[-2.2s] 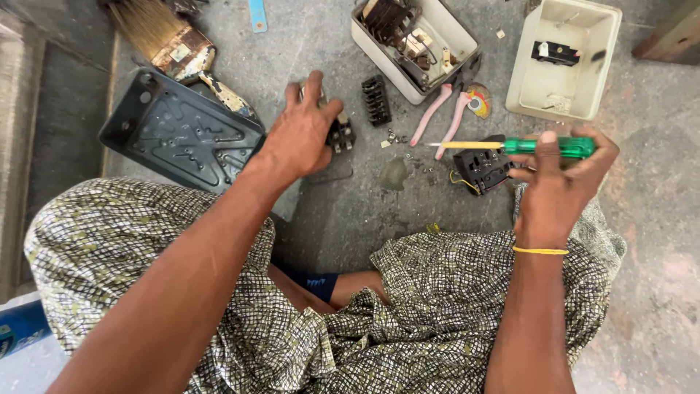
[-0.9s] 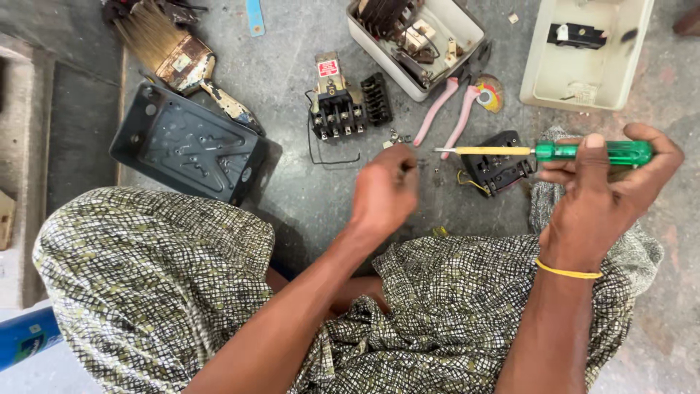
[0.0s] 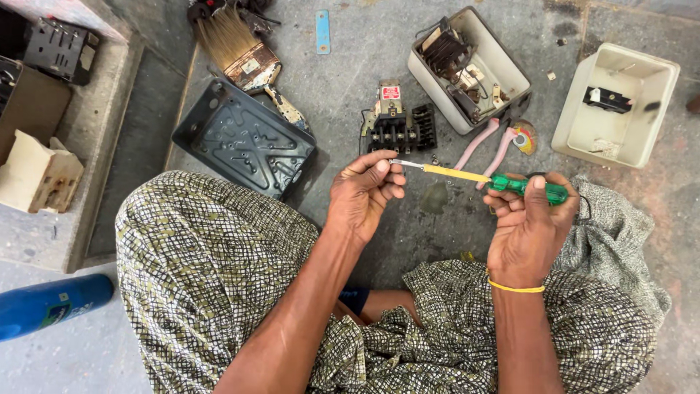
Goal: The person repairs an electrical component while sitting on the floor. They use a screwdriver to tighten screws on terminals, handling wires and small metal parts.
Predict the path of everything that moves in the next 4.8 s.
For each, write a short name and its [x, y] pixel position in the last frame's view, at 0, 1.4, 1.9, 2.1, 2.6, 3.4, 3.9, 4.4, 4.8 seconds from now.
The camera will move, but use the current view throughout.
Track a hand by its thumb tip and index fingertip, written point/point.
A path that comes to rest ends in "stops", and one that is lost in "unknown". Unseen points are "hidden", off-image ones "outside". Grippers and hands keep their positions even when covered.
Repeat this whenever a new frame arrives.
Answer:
green-handled screwdriver with yellow shaft: [490, 181] [495, 181] [449, 172] [436, 167] [426, 163] [429, 163] [418, 162] [416, 164] [422, 161]
left hand: [383, 162]/[392, 154] [388, 167]/[394, 166] [385, 171]/[393, 170] [387, 170]/[394, 167] stops
right hand: [540, 181]/[550, 175] [530, 180]/[571, 174] [453, 170]/[502, 145] [441, 162]/[490, 135] [431, 157]/[481, 128] [433, 156]/[482, 129] [420, 159]/[463, 131] [420, 159]/[461, 134] [427, 155]/[466, 132]

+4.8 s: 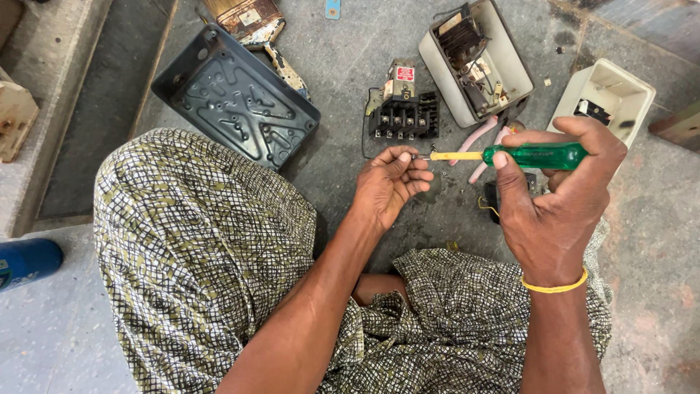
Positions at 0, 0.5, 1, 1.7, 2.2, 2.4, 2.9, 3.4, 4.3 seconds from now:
green-handled screwdriver with yellow shaft: [494, 155] [494, 155] [486, 142] [459, 129] [457, 129] [457, 129] [459, 131] [456, 129] [442, 116]
small metal terminal screw: [413, 156] [413, 156] [408, 144] [392, 126] stops
left hand: [404, 154]/[415, 152] [404, 154]/[415, 152] [384, 155]/[398, 153] [386, 145]/[396, 139] [385, 139]/[403, 137] [385, 139]/[404, 138] [384, 139]/[404, 137] [385, 140]/[399, 135] [385, 139]/[399, 134]
right hand: [497, 150]/[559, 133] [498, 152]/[561, 133] [492, 139]/[548, 118] [462, 127]/[504, 115] [461, 125]/[504, 115] [461, 125]/[503, 115] [464, 126]/[503, 116] [461, 126]/[502, 113] [443, 114]/[479, 90]

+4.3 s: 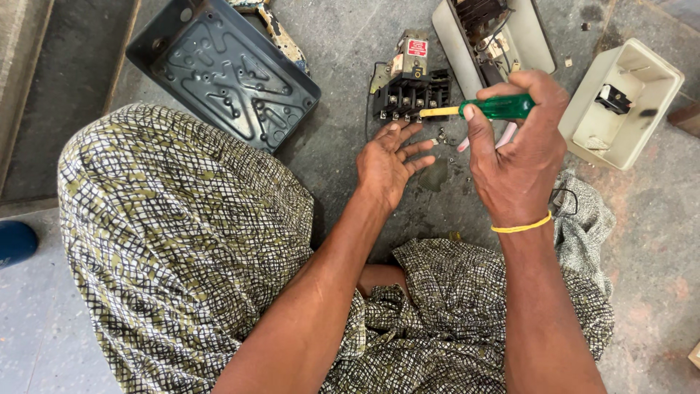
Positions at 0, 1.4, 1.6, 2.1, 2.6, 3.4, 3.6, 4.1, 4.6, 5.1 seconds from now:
green-handled screwdriver with yellow shaft: [469, 109] [466, 107] [465, 107] [466, 99] [468, 103] [508, 113] [514, 119] [515, 123] [501, 124] [495, 116]
small metal terminal screw: [407, 116] [407, 116] [407, 116] [407, 117] [408, 115] [413, 124] [413, 127] [416, 133] [415, 135] [416, 124]
left hand: [393, 126]/[408, 121] [395, 125]/[407, 119] [396, 125]/[408, 120] [396, 126]/[409, 121] [395, 126]/[409, 120] [399, 133]/[412, 121] [403, 127]/[417, 121] [411, 133]/[417, 128] [411, 134]/[418, 131] [402, 135]/[411, 127]
right hand: [470, 108]/[517, 82] [466, 105]/[508, 77] [465, 104]/[509, 70] [467, 93]/[510, 58] [477, 96]/[511, 64] [534, 112]/[584, 86] [541, 113]/[593, 95] [540, 125]/[593, 99] [511, 105]/[561, 94] [506, 107]/[553, 89]

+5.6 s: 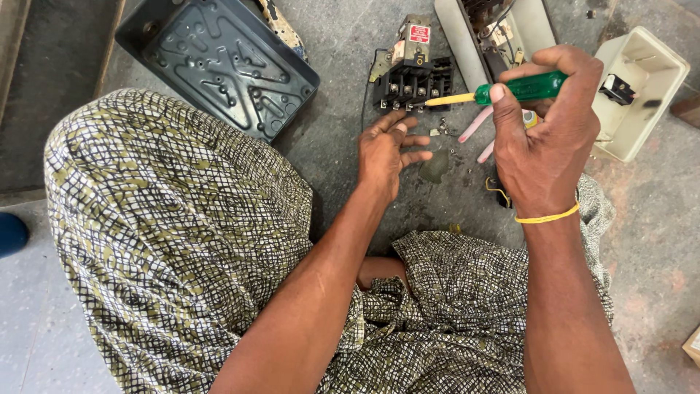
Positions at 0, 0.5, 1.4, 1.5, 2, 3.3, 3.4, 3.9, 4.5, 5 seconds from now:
green-handled screwdriver with yellow shaft: [485, 95] [485, 95] [486, 92] [486, 93] [480, 86] [467, 82] [470, 83] [466, 87] [463, 92] [464, 94]
right hand: [498, 87]/[542, 65] [496, 84]/[544, 64] [498, 82]/[547, 64] [499, 82]/[545, 65] [493, 83]/[537, 42] [477, 81]/[512, 40] [477, 75]/[520, 36] [469, 81]/[504, 43] [473, 79]/[509, 46] [469, 89]/[499, 52]

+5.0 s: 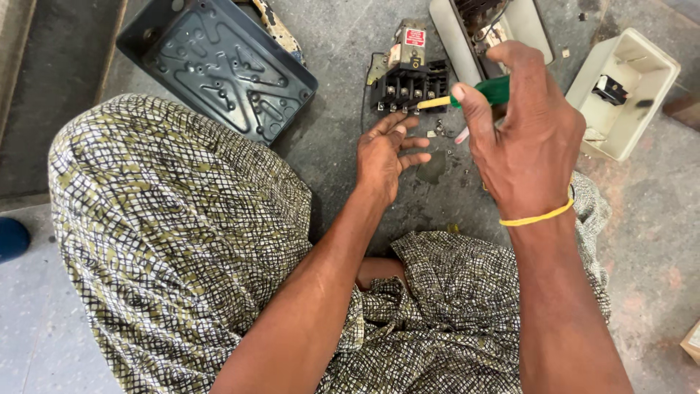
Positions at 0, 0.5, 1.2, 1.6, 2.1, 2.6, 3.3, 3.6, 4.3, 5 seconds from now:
green-handled screwdriver with yellow shaft: [459, 98] [463, 98] [492, 115] [557, 163] [590, 200] [595, 200] [575, 195] [574, 196] [574, 178] [547, 153]
left hand: [401, 127]/[409, 116] [400, 129]/[408, 118] [402, 130]/[407, 117] [415, 145]/[418, 135] [469, 190]/[482, 171] [441, 147]/[441, 143] [450, 151]/[457, 148] [452, 152]/[458, 148] [436, 149]/[442, 147] [430, 145]/[439, 141]
right hand: [464, 93]/[492, 57] [468, 99]/[492, 69] [507, 100]/[536, 88] [590, 151]/[622, 149] [625, 197]/[650, 198] [645, 197]/[659, 202] [631, 197]/[639, 200] [627, 197]/[639, 200] [589, 178]/[648, 172] [561, 146]/[631, 128]

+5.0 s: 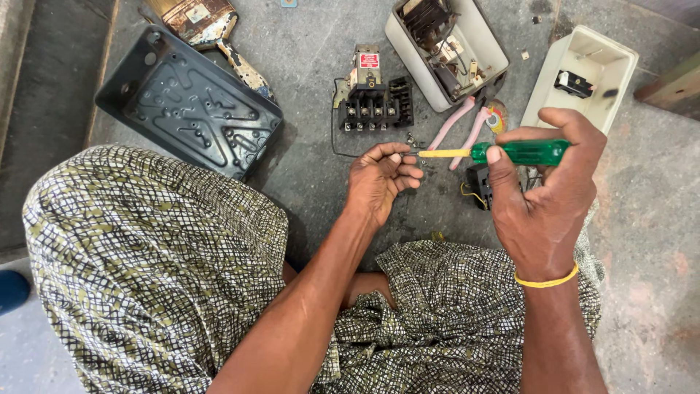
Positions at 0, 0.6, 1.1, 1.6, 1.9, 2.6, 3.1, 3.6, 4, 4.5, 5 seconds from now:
green-handled screwdriver with yellow shaft: [481, 153] [481, 147] [454, 112] [439, 108] [434, 106] [427, 101] [420, 100] [428, 103] [441, 112] [453, 120] [463, 129]
small metal terminal screw: [402, 154] [402, 152] [384, 127] [372, 123] [371, 123] [369, 123] [367, 122] [367, 124] [394, 137] [396, 140] [398, 144]
left hand: [398, 153]/[407, 148] [397, 152]/[409, 145] [383, 153]/[382, 135] [384, 147]/[382, 129] [383, 146]/[381, 130] [384, 146]/[381, 128] [385, 146]/[383, 128] [385, 144]/[383, 128] [385, 145]/[396, 137] [387, 142]/[397, 137] [391, 146]/[400, 140]
right hand: [494, 145]/[550, 121] [491, 138]/[551, 115] [468, 108]/[511, 70] [452, 103]/[487, 67] [448, 102]/[482, 65] [437, 97]/[466, 60] [427, 93]/[448, 55] [440, 93]/[463, 65] [455, 100]/[485, 74] [467, 107]/[507, 84] [487, 125]/[517, 96]

